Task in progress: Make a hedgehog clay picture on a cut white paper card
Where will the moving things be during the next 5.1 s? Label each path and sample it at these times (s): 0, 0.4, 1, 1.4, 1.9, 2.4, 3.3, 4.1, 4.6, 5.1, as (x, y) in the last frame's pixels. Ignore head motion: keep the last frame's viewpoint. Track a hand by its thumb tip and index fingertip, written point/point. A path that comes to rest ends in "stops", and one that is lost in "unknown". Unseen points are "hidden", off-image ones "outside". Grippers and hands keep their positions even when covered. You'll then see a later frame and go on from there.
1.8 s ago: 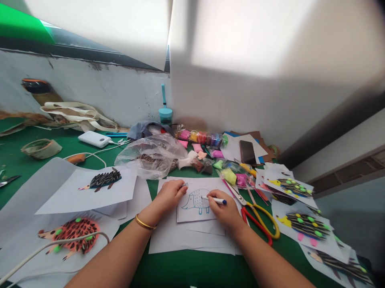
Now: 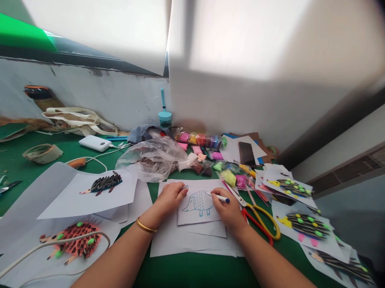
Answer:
right hand: (214, 194)/(211, 195) (214, 195)/(211, 197) (215, 197)/(212, 200) (214, 198)/(212, 202) (213, 200)/(212, 204) (214, 202)/(213, 208) (217, 201)/(215, 207) (217, 198)/(215, 203) (217, 197)/(214, 201) (216, 196)/(214, 199)

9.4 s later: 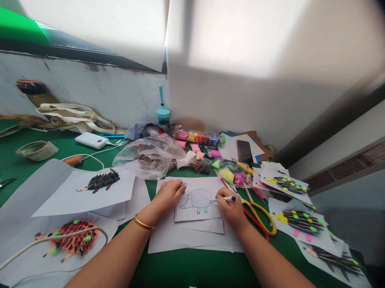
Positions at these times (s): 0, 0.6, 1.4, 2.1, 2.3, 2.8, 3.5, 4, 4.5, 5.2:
white marker with blue end: (224, 199) (222, 198) (222, 196) (213, 194) (213, 194) (214, 196) (213, 182) (208, 185) (201, 179) (201, 179)
clear marker cap: (183, 184) (184, 184) (184, 184) (191, 191) (193, 192) (197, 198) (198, 180) (199, 182) (194, 177) (194, 177)
left hand: (185, 186)/(181, 193) (185, 186)/(181, 193) (185, 186)/(181, 193) (190, 193)/(191, 189) (193, 196)/(193, 192) (197, 201)/(192, 205) (186, 187)/(187, 175) (182, 192)/(184, 187) (182, 191)/(184, 188) (188, 187)/(191, 176)
right hand: (219, 196)/(218, 201) (218, 195)/(216, 199) (216, 192)/(214, 194) (213, 192)/(211, 193) (212, 192)/(210, 192) (212, 194)/(210, 195) (208, 184)/(208, 181) (210, 183)/(212, 176) (211, 186)/(201, 184) (210, 185)/(201, 183)

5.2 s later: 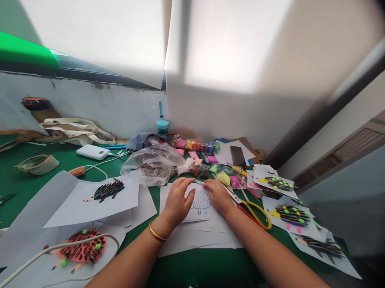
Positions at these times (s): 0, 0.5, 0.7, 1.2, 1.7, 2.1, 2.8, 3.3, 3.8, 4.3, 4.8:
dark clay packet: (204, 174) (204, 174) (204, 174) (204, 174) (206, 169) (196, 184) (199, 187) (197, 188) (194, 191) (205, 176) (206, 175)
left hand: (191, 190)/(194, 180) (189, 192)/(190, 186) (191, 192)/(192, 187) (190, 192)/(192, 190) (189, 189)/(191, 186) (190, 188)/(191, 184) (193, 190)/(193, 186) (190, 187)/(190, 186) (192, 186)/(187, 190) (187, 184)/(188, 182) (184, 184)/(186, 183)
right hand: (210, 188)/(202, 187) (210, 189)/(202, 188) (210, 189)/(202, 187) (209, 176)/(206, 171) (204, 172)/(205, 160) (200, 187)/(195, 181) (198, 192)/(196, 185) (198, 192)/(193, 185) (193, 195)/(189, 189) (209, 177)/(205, 172) (198, 164)/(195, 163)

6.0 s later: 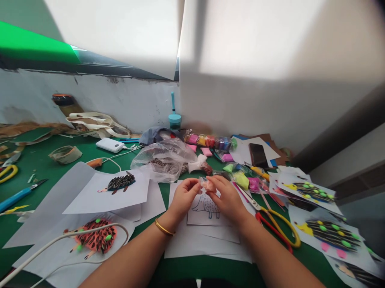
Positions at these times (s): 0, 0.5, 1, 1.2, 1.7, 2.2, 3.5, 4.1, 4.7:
left hand: (202, 184)/(201, 183) (200, 183)/(196, 180) (201, 186)/(195, 182) (201, 184)/(194, 184) (200, 186)/(202, 183) (205, 189)/(205, 187) (205, 191)/(202, 193) (202, 191)/(200, 193) (202, 190)/(200, 194)
right hand: (208, 190)/(205, 178) (207, 189)/(203, 183) (208, 188)/(204, 182) (208, 188)/(204, 182) (206, 189)/(202, 185) (208, 190)/(203, 186) (205, 193)/(200, 189) stops

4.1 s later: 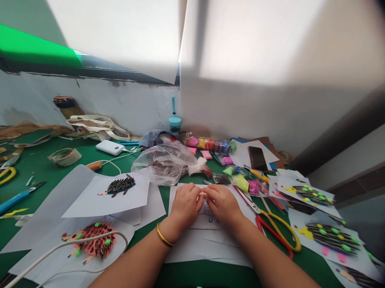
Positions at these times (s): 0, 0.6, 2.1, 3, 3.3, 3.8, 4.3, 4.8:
left hand: (202, 195)/(200, 197) (202, 193)/(201, 198) (202, 195)/(202, 196) (198, 193)/(206, 190) (198, 186)/(201, 186) (199, 190)/(200, 191) (197, 186)/(197, 181) (199, 192)/(203, 191)

